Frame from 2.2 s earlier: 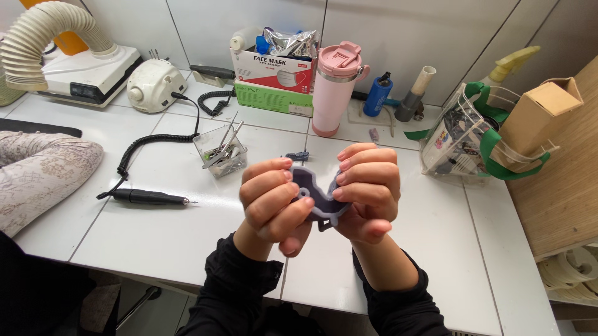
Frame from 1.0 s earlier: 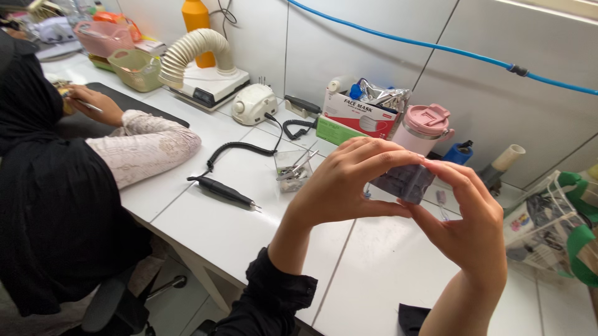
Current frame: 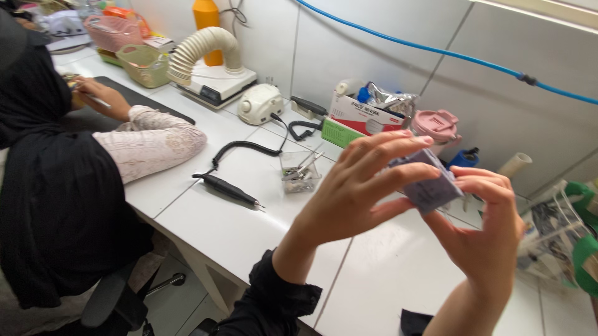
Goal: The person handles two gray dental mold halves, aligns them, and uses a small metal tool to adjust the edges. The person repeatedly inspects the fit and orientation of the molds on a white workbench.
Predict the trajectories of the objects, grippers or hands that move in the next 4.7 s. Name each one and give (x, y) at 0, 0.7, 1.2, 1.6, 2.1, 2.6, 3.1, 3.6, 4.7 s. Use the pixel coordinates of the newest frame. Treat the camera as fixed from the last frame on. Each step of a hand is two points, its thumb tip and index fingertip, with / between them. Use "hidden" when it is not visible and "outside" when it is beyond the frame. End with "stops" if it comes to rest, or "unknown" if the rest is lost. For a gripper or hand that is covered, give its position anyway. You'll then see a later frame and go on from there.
gray dental mold half (upper arch): (434, 174) (378, 191) (387, 171) (394, 170) (399, 175) (404, 181) (405, 172) (417, 173) (435, 181)
gray dental mold half (lower arch): (430, 196) (368, 209) (380, 194) (381, 192) (388, 197) (392, 211) hidden hidden (425, 221)
left hand: (425, 207)/(437, 171) (380, 234)/(389, 179) (397, 213)/(401, 165) (399, 212)/(395, 148) (396, 212)/(403, 164) (408, 215)/(414, 185) (411, 208)/(425, 191) (422, 212)/(438, 196) (434, 220)/(439, 201)
right hand: (414, 200)/(462, 180) (374, 220)/(409, 189) (392, 218)/(427, 177) (391, 218)/(435, 183) (401, 211)/(435, 178) (405, 203)/(420, 197) (408, 206)/(427, 203) (419, 208)/(440, 206) (455, 211)/(473, 204)

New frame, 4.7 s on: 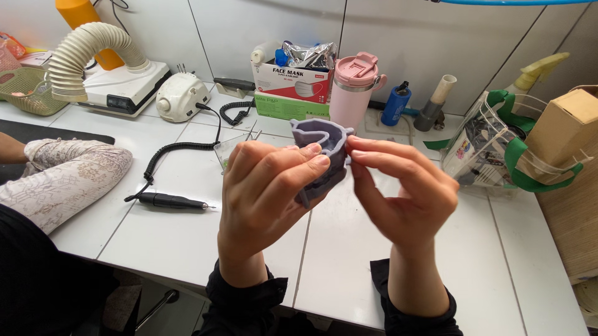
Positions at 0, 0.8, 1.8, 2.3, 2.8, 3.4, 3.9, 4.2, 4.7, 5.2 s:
gray dental mold half (upper arch): (320, 139) (321, 160) (318, 148) (379, 118) (342, 157) (312, 142) (314, 137) (325, 125) stops
gray dental mold half (lower arch): (322, 184) (313, 192) (315, 168) (374, 140) (336, 176) (308, 168) (308, 168) (320, 168) (314, 165) (321, 168)
left hand: (335, 178)/(322, 160) (322, 203)/(300, 158) (315, 180)/(310, 134) (279, 182)/(210, 115) (344, 183)/(346, 131) (334, 174)/(308, 129) (336, 161)/(310, 127) (346, 164)/(334, 126) (344, 162)/(327, 125) (345, 165)/(335, 127)
right hand: (350, 162)/(361, 151) (336, 192)/(351, 147) (333, 178)/(347, 135) (387, 154)/(420, 112) (348, 178)/(363, 142) (345, 175)/(359, 153) (327, 162)/(338, 156) (331, 163)/(345, 154) (324, 168)/(336, 156) (329, 166)/(346, 155)

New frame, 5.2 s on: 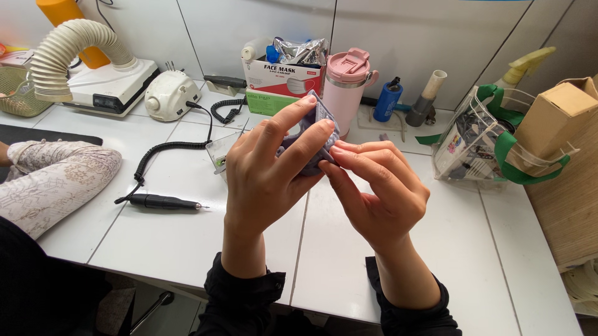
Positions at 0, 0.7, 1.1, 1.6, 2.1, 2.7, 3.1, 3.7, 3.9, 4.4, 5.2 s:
gray dental mold half (upper arch): (317, 123) (323, 154) (329, 141) (328, 142) (308, 142) (283, 154) (293, 146) (313, 159) (309, 159) (348, 204) (335, 200)
gray dental mold half (lower arch): (313, 164) (321, 177) (324, 162) (325, 169) (322, 163) (318, 171) (301, 163) (310, 171) (304, 170) (343, 219) (335, 210)
left hand: (337, 161)/(326, 123) (329, 194)/(311, 137) (319, 166)/(308, 122) (319, 163)/(318, 124) (314, 157)/(314, 118) (317, 165)/(308, 123) (296, 167)/(282, 142) (303, 175)/(301, 161) (297, 173)/(294, 161) (332, 229)/(331, 201) (326, 218)/(332, 191)
right hand: (321, 163)/(338, 151) (330, 185)/(342, 129) (330, 180)/(351, 128) (325, 178)/(340, 138) (323, 181)/(337, 131) (324, 180)/(337, 135) (348, 188)/(349, 151) (404, 178)/(406, 178) (402, 182)/(404, 182) (338, 231)/(346, 187) (348, 214)/(346, 200)

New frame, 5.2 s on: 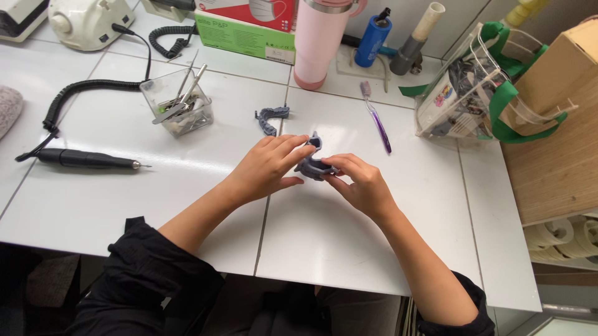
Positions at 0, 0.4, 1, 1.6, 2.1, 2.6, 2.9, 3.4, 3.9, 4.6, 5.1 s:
gray dental mold half (upper arch): (315, 161) (297, 163) (300, 165) (330, 150) (340, 173) stops
gray dental arch mold: (269, 118) (269, 118) (269, 118) (269, 118) (269, 118) (269, 118) (269, 118) (287, 119) (317, 155) (316, 162) (316, 161)
silver metal craft knife: (193, 84) (193, 84) (193, 84) (194, 71) (243, 81) (345, 167) (387, 138) (389, 143) (383, 169) (375, 172) (372, 167)
left hand: (299, 181)/(308, 149) (242, 109)/(240, 94) (185, 84)/(180, 85) (180, 83)/(178, 80) (242, 94)/(239, 87) (306, 156)/(309, 151) (276, 134)/(256, 90) (295, 144)/(279, 110) (327, 187)/(311, 139) (329, 192)/(314, 146) (327, 191)/(312, 146)
right hand: (325, 177)/(324, 160) (323, 177)/(320, 160) (320, 175)/(322, 161) (352, 148)/(349, 142) (366, 145)/(370, 152) (338, 162)/(331, 151) (390, 134)/(387, 132) (386, 134)/(386, 129) (363, 160)/(364, 156) (353, 164)/(353, 159) (352, 163)/(351, 157)

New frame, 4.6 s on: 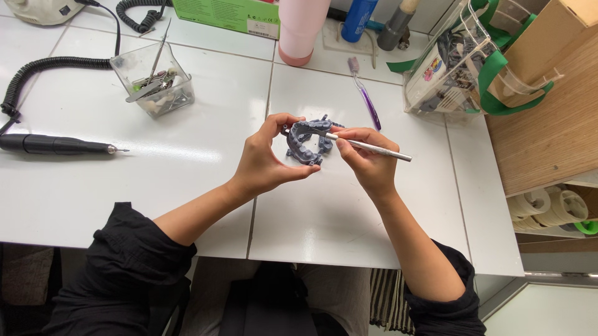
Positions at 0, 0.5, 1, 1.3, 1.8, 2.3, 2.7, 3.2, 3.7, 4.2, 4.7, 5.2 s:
silver metal craft knife: (363, 146) (359, 141) (355, 142) (362, 138) (371, 145) (377, 147) (385, 135) (385, 141) (378, 160) (373, 163) (370, 158) (370, 151)
right hand: (340, 141)/(340, 136) (340, 140)/(338, 134) (338, 142)/(336, 135) (349, 134)/(345, 132) (349, 141)/(350, 140) (356, 142)/(357, 140) (371, 132)/(368, 124) (365, 139)/(366, 133) (348, 151)/(353, 146) (339, 152)/(344, 149) stops

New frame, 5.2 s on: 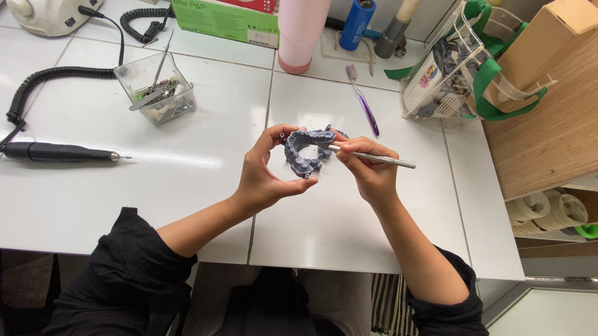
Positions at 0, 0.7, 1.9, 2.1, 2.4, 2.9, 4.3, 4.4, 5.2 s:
gray dental arch mold: (300, 147) (301, 149) (293, 136) (298, 146) (300, 159) (299, 167) (298, 164) (298, 164) (301, 169)
silver metal craft knife: (367, 155) (374, 152) (384, 143) (378, 150) (364, 165) (364, 167) (361, 183) (364, 179) (366, 163)
left hand: (315, 182)/(297, 130) (317, 184)/(298, 131) (306, 159)/(287, 106) (309, 168)/(293, 119) (312, 179)/(296, 133) (308, 180)/(295, 142) (300, 173)/(291, 141) (301, 174)/(289, 140) (319, 192)/(305, 138)
right hand: (339, 153)/(339, 149) (351, 150)/(352, 149) (364, 137)/(363, 129) (353, 146)/(353, 140) (336, 164)/(335, 160) (330, 166)/(327, 164) (323, 172)/(322, 170) (325, 170)/(324, 170) (350, 160)/(342, 154)

